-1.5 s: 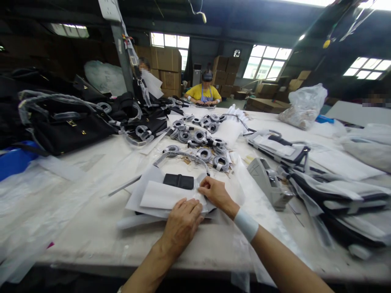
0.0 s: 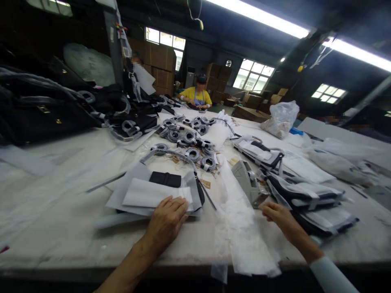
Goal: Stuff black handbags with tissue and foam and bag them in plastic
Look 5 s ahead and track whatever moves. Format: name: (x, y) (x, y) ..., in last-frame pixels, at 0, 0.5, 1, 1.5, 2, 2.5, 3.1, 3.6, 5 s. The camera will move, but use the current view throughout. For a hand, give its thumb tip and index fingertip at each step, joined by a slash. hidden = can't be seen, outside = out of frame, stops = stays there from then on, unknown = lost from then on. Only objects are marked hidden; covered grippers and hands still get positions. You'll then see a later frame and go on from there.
black handbag wrapped in white foam: (159, 193) (159, 195) (162, 195) (159, 194) (158, 193) (160, 193) (159, 194) (164, 196) (169, 194)
piece of clear tape: (258, 206) (182, 194) (183, 194) hidden hidden hidden hidden hidden hidden
left hand: (184, 212)/(190, 205) (185, 214)/(191, 205) (185, 213)/(191, 204) (187, 214)/(190, 205) (174, 214)/(181, 204) (133, 209)/(138, 182) (112, 192)/(126, 189) (129, 228)/(135, 215) (141, 216)/(148, 211)
right hand: (259, 207)/(262, 213) (189, 196)/(188, 195) (183, 191)/(182, 183) (184, 194)/(180, 194) (174, 216)/(172, 197) (170, 217)/(169, 197) (155, 218)/(155, 195) (144, 225)/(144, 198) (157, 214)/(146, 206)

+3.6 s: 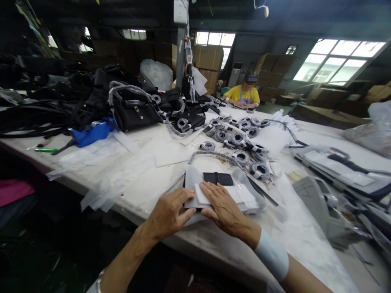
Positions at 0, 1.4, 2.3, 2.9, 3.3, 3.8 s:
left hand: (192, 208)/(197, 199) (196, 201)/(202, 199) (195, 212)/(203, 205) (198, 184)/(200, 181) (196, 193)/(201, 188) (197, 208)/(204, 194)
right hand: (200, 210)/(199, 187) (208, 205)/(200, 195) (207, 208)/(200, 197) (206, 208)/(200, 197) (206, 208)/(200, 197) (206, 203)/(202, 197)

